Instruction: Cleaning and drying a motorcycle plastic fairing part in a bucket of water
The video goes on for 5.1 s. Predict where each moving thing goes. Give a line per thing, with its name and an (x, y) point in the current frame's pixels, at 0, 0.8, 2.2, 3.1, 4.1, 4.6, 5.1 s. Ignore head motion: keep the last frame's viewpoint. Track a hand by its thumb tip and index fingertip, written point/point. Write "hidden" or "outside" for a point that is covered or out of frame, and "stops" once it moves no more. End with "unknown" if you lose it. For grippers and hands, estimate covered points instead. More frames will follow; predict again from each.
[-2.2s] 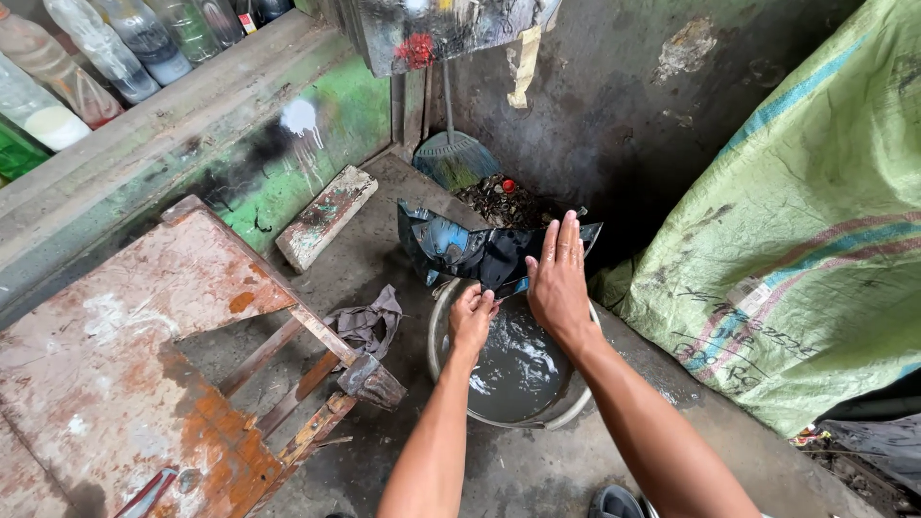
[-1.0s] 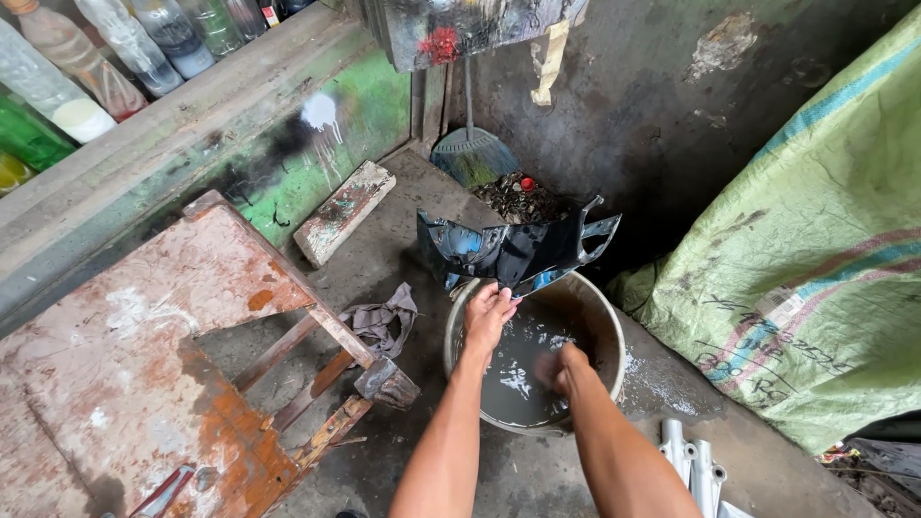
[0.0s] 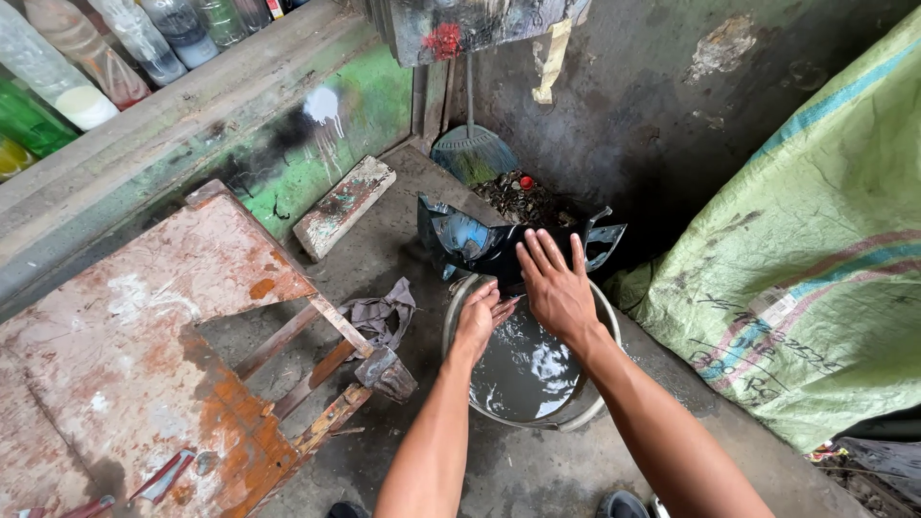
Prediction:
black and blue plastic motorcycle fairing: (507, 252) (518, 254) (543, 240) (533, 247) (531, 243) (534, 243) (521, 233)
left hand: (493, 291)/(497, 281) (518, 289)/(518, 287) (511, 256)/(499, 239) (499, 249)/(493, 246) (502, 252)/(498, 247) (503, 252)/(495, 245) (489, 247)/(482, 233)
right hand: (526, 272)/(518, 245) (576, 245)/(590, 215) (623, 228)/(622, 200) (540, 344)/(524, 352) (521, 249)/(551, 216) (533, 266)/(532, 256) (539, 235)/(568, 234)

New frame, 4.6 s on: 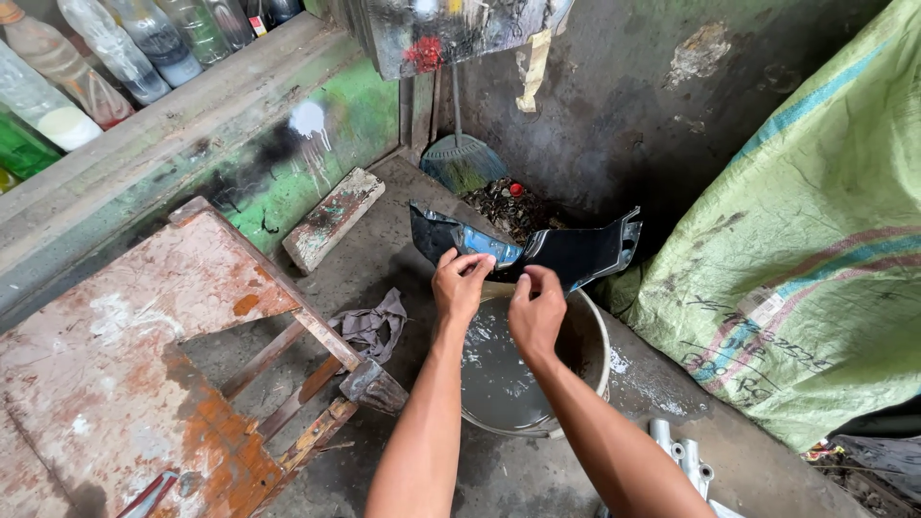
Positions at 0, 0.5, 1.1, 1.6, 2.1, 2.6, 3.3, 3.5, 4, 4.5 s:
left hand: (496, 263)/(487, 256) (482, 259)/(475, 245) (463, 229)/(450, 214) (455, 239)/(439, 229) (456, 230)/(445, 223) (469, 226)/(426, 197) (476, 232)/(435, 215) (480, 232)/(437, 212) stops
right hand: (526, 276)/(525, 266) (530, 245)/(560, 243) (584, 238)/(595, 222) (592, 236)/(592, 229) (549, 310)/(535, 306) (530, 357)/(522, 361) (547, 353)/(536, 349) (529, 312)/(521, 314) (535, 238)/(520, 233) (562, 278)/(527, 240)

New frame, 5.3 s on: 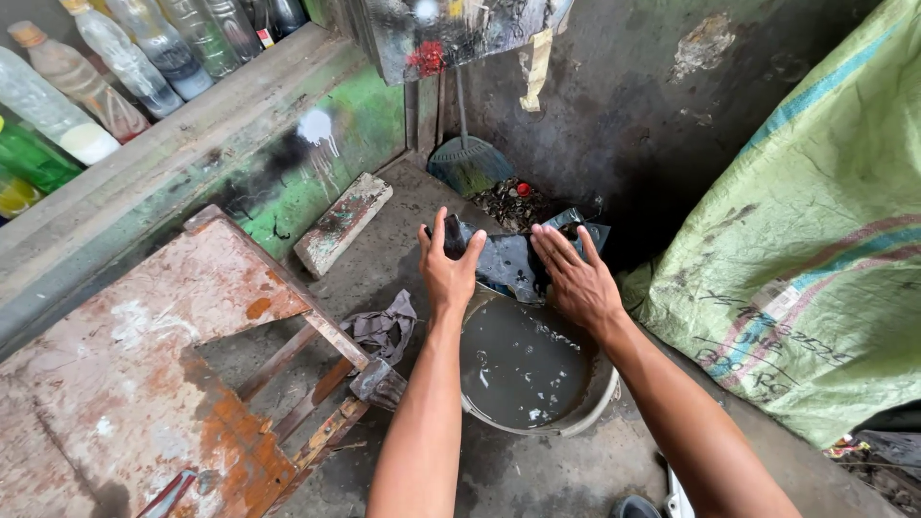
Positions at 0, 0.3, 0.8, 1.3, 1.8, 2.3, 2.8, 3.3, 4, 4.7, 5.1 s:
left hand: (484, 234)/(444, 208) (486, 233)/(446, 206) (488, 233)/(449, 211) (483, 232)/(444, 224) (480, 232)/(451, 228) (480, 234)/(452, 229) (481, 234)/(454, 226) (484, 238)/(456, 227) (484, 237)/(457, 226) (488, 240)/(460, 226) (489, 240)/(464, 230)
right hand: (557, 276)/(531, 237) (570, 302)/(550, 268) (564, 316)/(574, 309) (547, 339)/(526, 356) (511, 314)/(498, 321) (518, 215)/(497, 224) (499, 273)/(505, 237) (495, 263)/(506, 235) (520, 277)/(530, 244) (506, 265)/(513, 230) (548, 300)/(562, 276)

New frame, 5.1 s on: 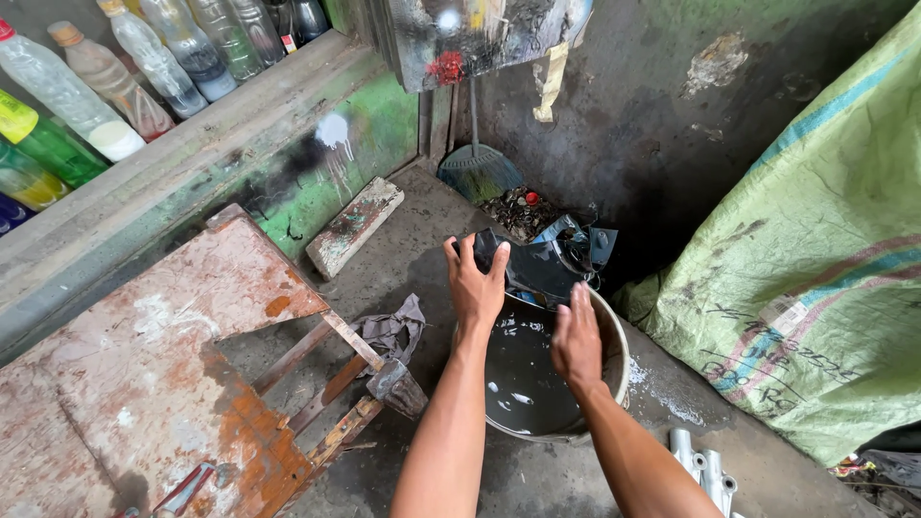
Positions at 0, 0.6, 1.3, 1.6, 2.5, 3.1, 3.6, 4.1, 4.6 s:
black and blue plastic motorcycle fairing: (544, 265) (546, 264) (593, 258) (599, 257) (608, 269) (614, 257) (612, 258) (610, 253) (607, 251)
left hand: (506, 248)/(481, 237) (486, 252)/(455, 236) (489, 354)/(499, 360) (525, 261)/(532, 257) (509, 228)/(487, 220) (546, 236)/(510, 214) (508, 225)/(487, 215) (562, 236)/(519, 210) (491, 212)/(479, 210)
right hand: (562, 309)/(576, 285) (572, 251)/(583, 266) (634, 255)/(628, 267) (636, 256)/(631, 268) (609, 263)/(610, 257) (619, 249)/(618, 246) (618, 246)/(621, 244) (619, 236)/(619, 237) (630, 234)/(626, 236)

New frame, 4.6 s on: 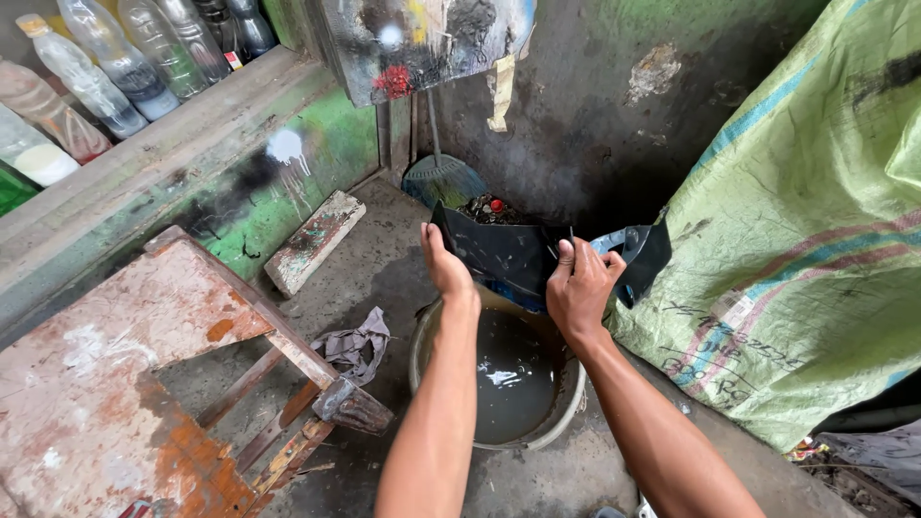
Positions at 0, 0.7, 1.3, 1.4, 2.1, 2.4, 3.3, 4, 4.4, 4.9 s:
black and blue plastic motorcycle fairing: (544, 256) (541, 257) (533, 255) (531, 253) (530, 265) (528, 262) (542, 259) (567, 263) (575, 267) (576, 269)
left hand: (432, 223)/(423, 220) (444, 227)/(447, 230) (433, 217)/(415, 207) (444, 220)/(417, 203) (430, 208)/(411, 211) (459, 226)/(415, 209) (524, 257)/(511, 220) (468, 325)/(473, 325) (464, 332)/(477, 332) (560, 243)/(565, 222)
right hand: (563, 239)/(561, 240) (567, 238)/(571, 240) (563, 240)/(567, 244) (561, 238)/(566, 242) (543, 244)/(543, 245) (545, 241)/(547, 247) (560, 238)/(563, 242) (594, 245)/(597, 249) (596, 249)/(596, 253) (585, 252)/(589, 253)

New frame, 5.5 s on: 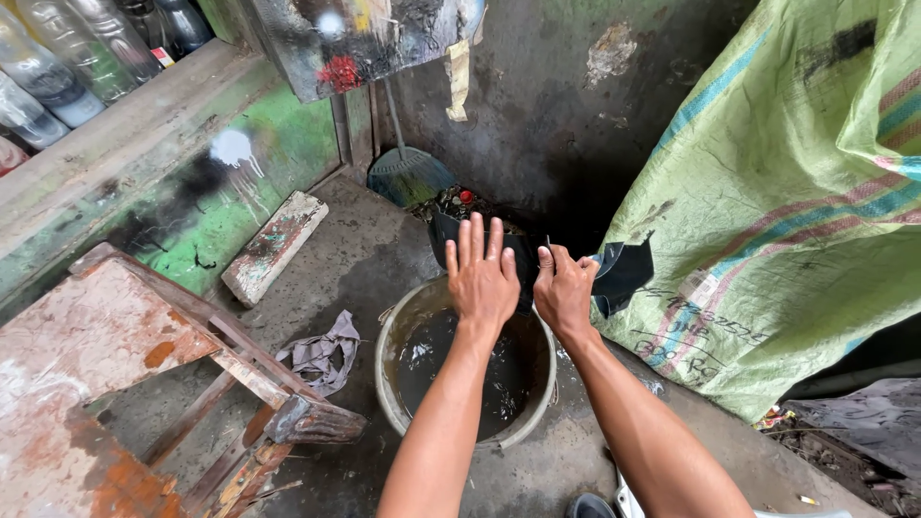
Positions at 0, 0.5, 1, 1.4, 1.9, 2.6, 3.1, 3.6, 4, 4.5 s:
black and blue plastic motorcycle fairing: (531, 262) (535, 258) (535, 259) (520, 266) (513, 273) (499, 272) (483, 273) (491, 258) (490, 249) (482, 258)
left hand: (507, 251)/(496, 222) (520, 264)/(507, 231) (529, 279)/(517, 250) (487, 250)/(452, 214) (428, 241)/(404, 227) (373, 242)/(390, 242) (378, 256)/(382, 258) (453, 263)/(429, 227) (502, 311)/(500, 270) (441, 270)/(429, 240)
right hand: (540, 248)/(540, 250) (547, 248)/(545, 243) (550, 248)/(552, 243) (531, 253)/(531, 241) (514, 258)/(512, 245) (500, 257)/(497, 244) (486, 255)/(484, 247) (496, 244)/(492, 230) (498, 239)/(494, 225) (495, 264)/(482, 223)

